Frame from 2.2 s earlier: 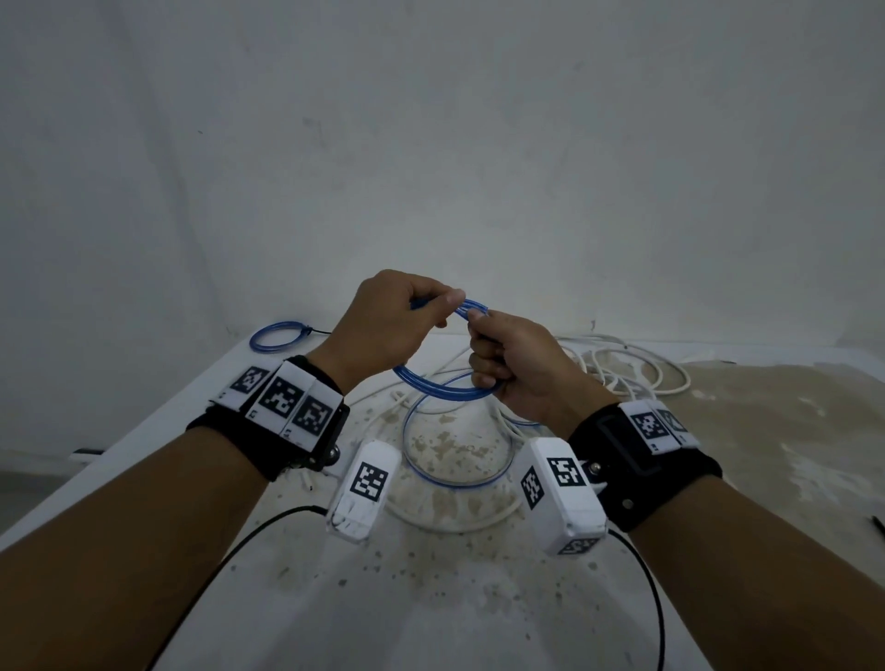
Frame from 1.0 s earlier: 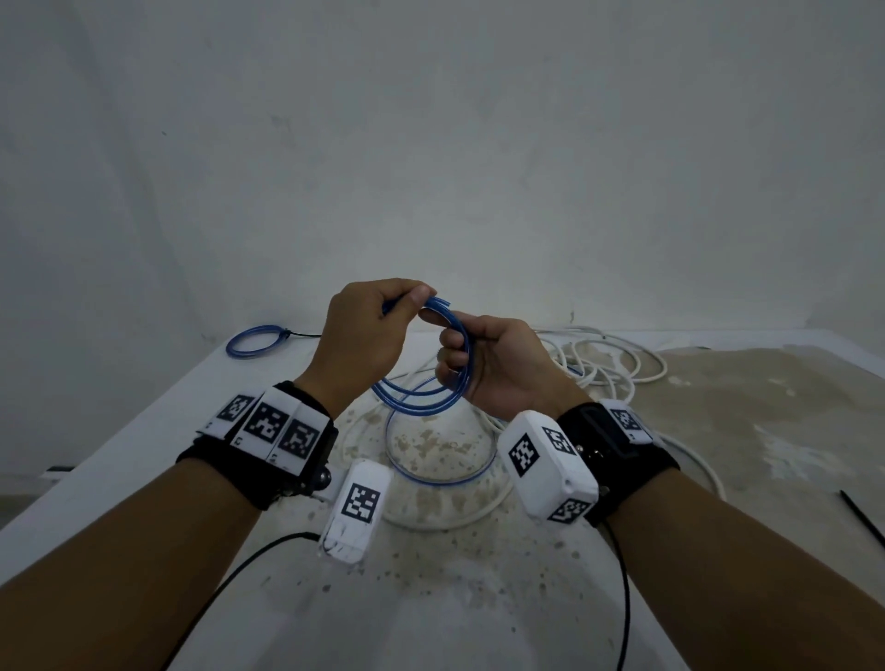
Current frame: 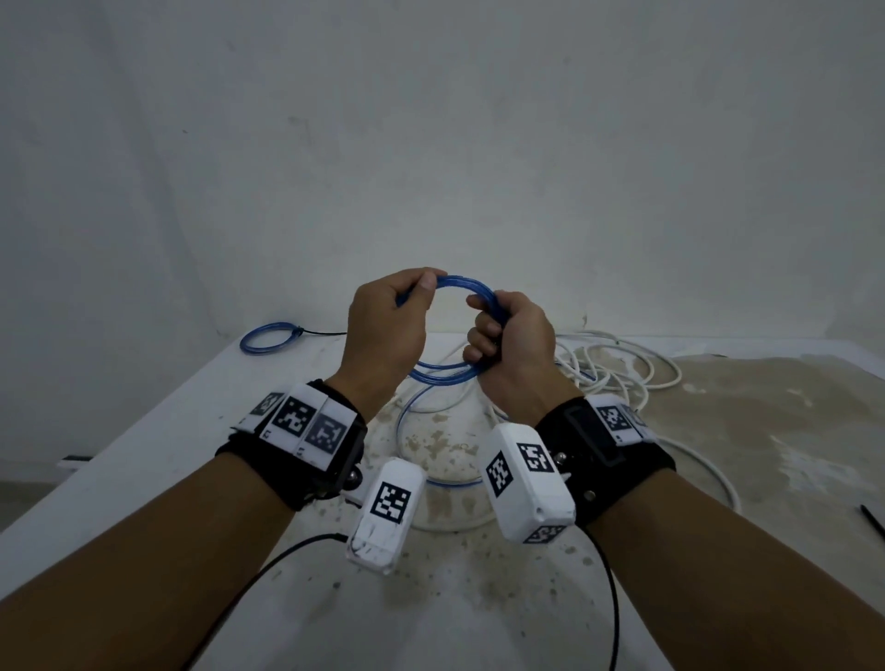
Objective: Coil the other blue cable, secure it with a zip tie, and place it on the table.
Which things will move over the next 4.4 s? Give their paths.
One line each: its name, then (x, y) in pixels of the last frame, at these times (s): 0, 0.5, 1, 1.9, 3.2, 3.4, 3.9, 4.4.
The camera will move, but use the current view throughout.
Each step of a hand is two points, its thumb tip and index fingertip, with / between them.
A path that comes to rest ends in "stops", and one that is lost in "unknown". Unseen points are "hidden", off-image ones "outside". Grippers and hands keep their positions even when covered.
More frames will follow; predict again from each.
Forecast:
blue cable: (442, 378) (455, 392) (480, 405) (690, 506) (625, 499) (540, 475) (462, 386) (479, 386)
black zip tie: (873, 522) (873, 522) (873, 522) outside (735, 410) (583, 371) (477, 294) (485, 299)
left hand: (424, 271)/(446, 272) (447, 284)/(462, 281) (490, 308)/(490, 318) (727, 393)/(716, 405) (651, 385)/(646, 396) (551, 369)/(549, 377) (454, 302)/(460, 308) (474, 306)/(480, 299)
right hand: (492, 301)/(468, 305) (475, 278)/(472, 314) (503, 302)/(501, 339) outside (721, 398)/(716, 398) (558, 363)/(559, 360) (470, 303)/(467, 300) (484, 307)/(495, 290)

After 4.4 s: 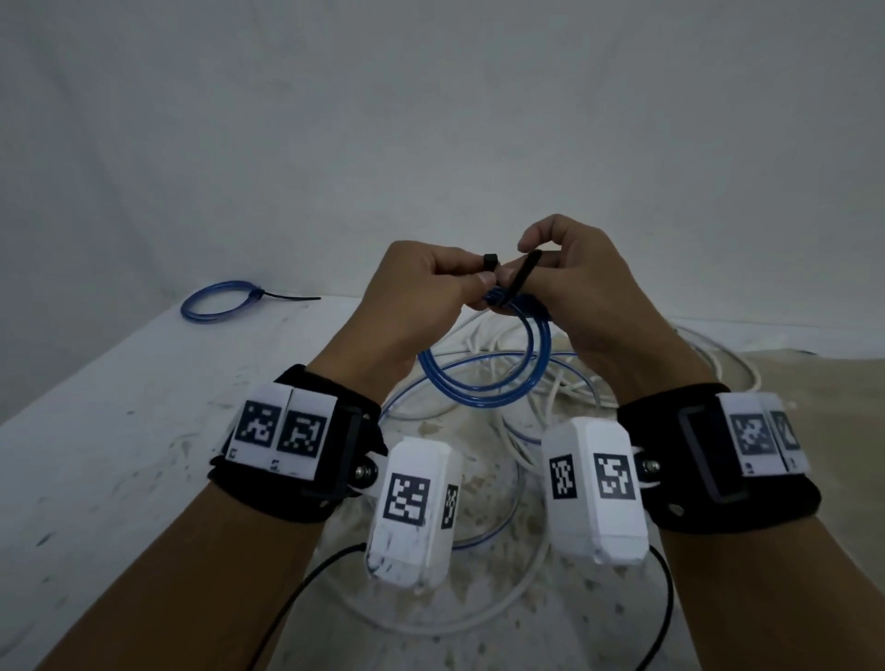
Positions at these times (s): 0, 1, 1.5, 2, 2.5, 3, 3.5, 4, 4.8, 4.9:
blue cable: (484, 398) (475, 404) (469, 398) (467, 403) (468, 408) (465, 406) (466, 410) (477, 421) (495, 429) (494, 428)
black zip tie: (516, 279) (448, 261) (443, 282) (444, 296) (443, 300) (437, 301) (445, 304) (479, 323) (517, 289) (517, 281)
left hand: (483, 276)/(493, 265) (459, 300)/(465, 300) (449, 290)/(452, 295) (450, 294)/(454, 299) (457, 294)/(463, 299) (453, 291)/(456, 295) (458, 298)/(469, 297) (476, 301)/(488, 300) (484, 302)/(496, 307) (482, 301)/(493, 306)
right hand: (499, 278)/(518, 252) (465, 265)/(472, 277) (469, 266)/(458, 255) (471, 278)/(462, 289) (479, 275)/(470, 290) (466, 269)/(456, 269) (471, 271)/(474, 274) (488, 252)/(495, 290) (501, 267)/(507, 285) (502, 260)/(510, 280)

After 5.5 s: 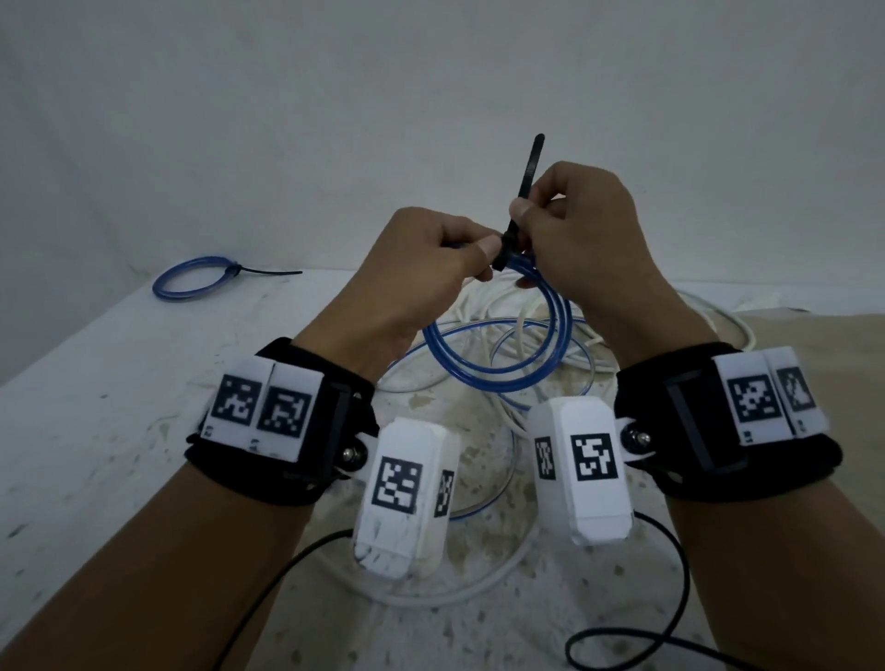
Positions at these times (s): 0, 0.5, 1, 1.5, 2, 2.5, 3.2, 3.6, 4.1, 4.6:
blue cable: (498, 383) (496, 369) (504, 383) (486, 356) (482, 358) (496, 382) (495, 382) (461, 332) (310, 356) (215, 353)
black zip tie: (524, 195) (524, 191) (526, 199) (488, 225) (484, 228) (523, 195) (506, 232) (509, 196) (380, 215) (253, 242)
left hand: (486, 242)/(504, 250) (500, 241)/(524, 221) (503, 257)/(518, 250) (472, 225)/(488, 220) (473, 228)/(484, 221) (502, 258)/(513, 267) (498, 257)/(509, 268) (418, 125)/(437, 188) (195, 190)/(263, 220) (107, 220)/(156, 244)
right hand: (514, 196)/(521, 212) (515, 200)/(516, 220) (523, 203)/(521, 221) (497, 208)/(492, 233) (485, 233)/(489, 238) (508, 211)/(491, 241) (500, 207)/(491, 253) (479, 140)/(482, 196) (367, 129)/(340, 209) (206, 233)/(234, 264)

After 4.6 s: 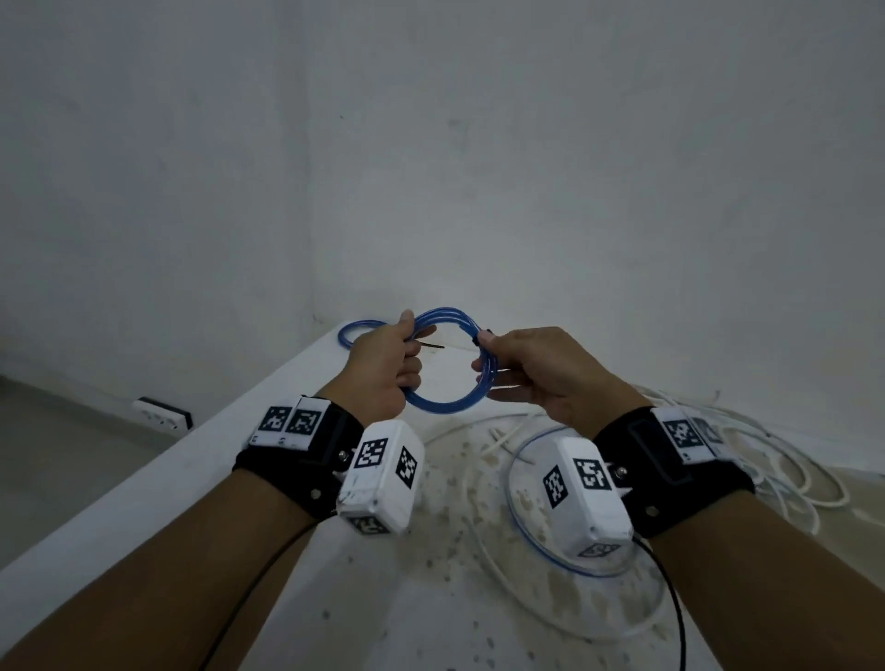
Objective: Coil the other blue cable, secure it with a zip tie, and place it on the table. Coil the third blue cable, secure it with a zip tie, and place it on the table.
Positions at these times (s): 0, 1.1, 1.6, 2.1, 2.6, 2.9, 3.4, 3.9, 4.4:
blue cable: (445, 407) (365, 317) (367, 329) (369, 328) stops
black zip tie: (481, 338) (391, 309) (395, 319) (399, 329) (421, 342) stops
blue cable: (532, 540) (532, 540) (532, 540) (532, 540) (532, 540) (615, 426) (615, 422) (634, 347) (662, 276)
left hand: (408, 310)/(433, 330) (346, 333)/(346, 350) (352, 340)/(346, 352) (361, 346)/(360, 359) (524, 393)/(520, 401) (613, 442)/(594, 420) (613, 416)/(598, 433) (641, 248)/(645, 274) (608, 225)/(619, 251)
right hand: (479, 334)/(479, 353) (381, 314)/(385, 318) (393, 328)/(403, 331) (402, 320)/(418, 332) (622, 383)/(632, 392) (695, 480)/(724, 479) (682, 500)/(709, 491) (684, 497)/(702, 484) (716, 336)/(646, 384)

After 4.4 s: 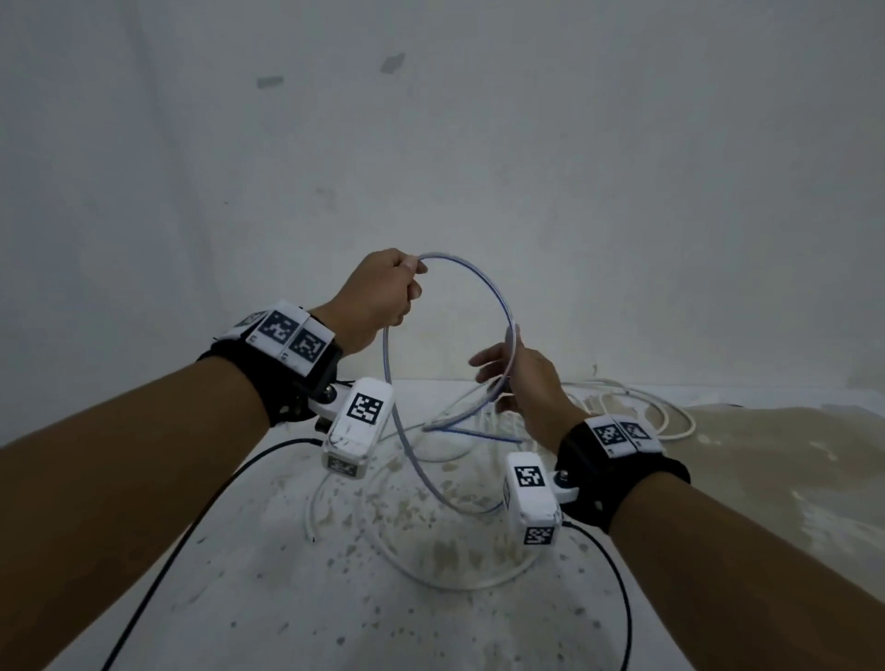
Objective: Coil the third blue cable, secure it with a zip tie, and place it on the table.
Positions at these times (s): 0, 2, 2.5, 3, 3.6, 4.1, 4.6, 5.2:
blue cable: (491, 284) (484, 333) (509, 429) (498, 492) (490, 477) (485, 477) (482, 393) (468, 452)
left hand: (406, 257)/(421, 274) (386, 320)/(361, 356) (413, 316)/(419, 320) (456, 382)/(430, 396) (421, 342)/(437, 352) (393, 366)/(368, 340) (441, 390)/(453, 403) (422, 370)/(428, 381)
right hand: (512, 322)/(474, 370) (611, 352)/(612, 352) (615, 345)/(595, 353) (608, 339)/(593, 351) (583, 322)/(563, 328) (577, 329)/(560, 332) (556, 333)/(548, 342) (503, 346)/(484, 366)

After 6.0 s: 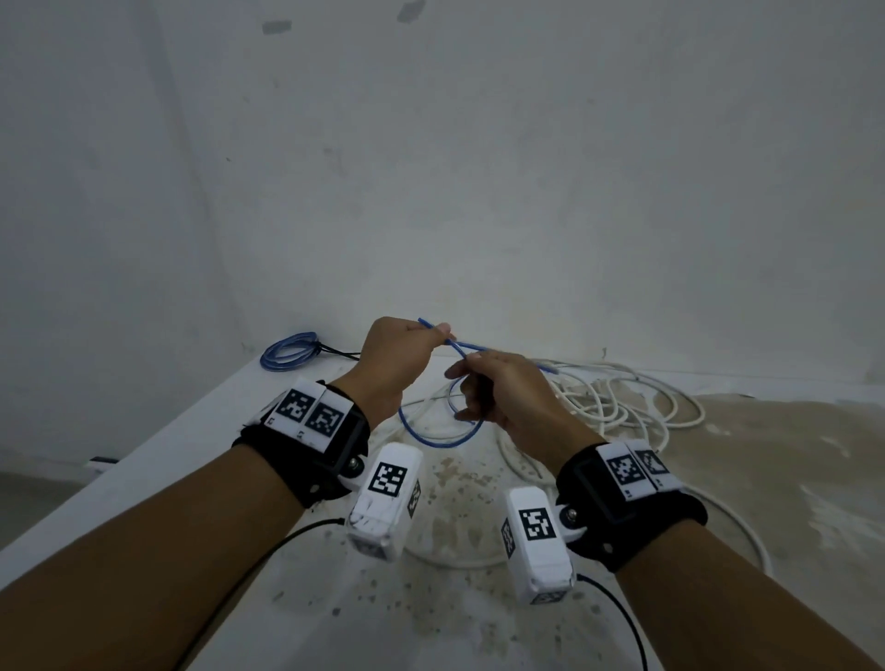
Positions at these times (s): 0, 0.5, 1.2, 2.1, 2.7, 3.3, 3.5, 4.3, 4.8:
blue cable: (442, 444) (449, 443) (521, 299) (519, 351) (480, 390) (482, 389) (472, 398) (467, 408) (462, 410)
left hand: (447, 320)/(456, 335) (464, 323)/(464, 341) (505, 329)/(562, 378) (469, 320)/(480, 341) (444, 356)/(440, 370) (438, 316)/(435, 368) (430, 308)/(440, 344) (439, 309)/(459, 316) (474, 312)/(470, 333)
right hand: (474, 352)/(455, 380) (459, 337)/(462, 367) (572, 214)/(560, 233) (591, 288)/(575, 300) (532, 316)/(521, 332) (536, 324)/(522, 337) (516, 327)/(504, 344) (507, 332)/(504, 353) (505, 326)/(506, 348)

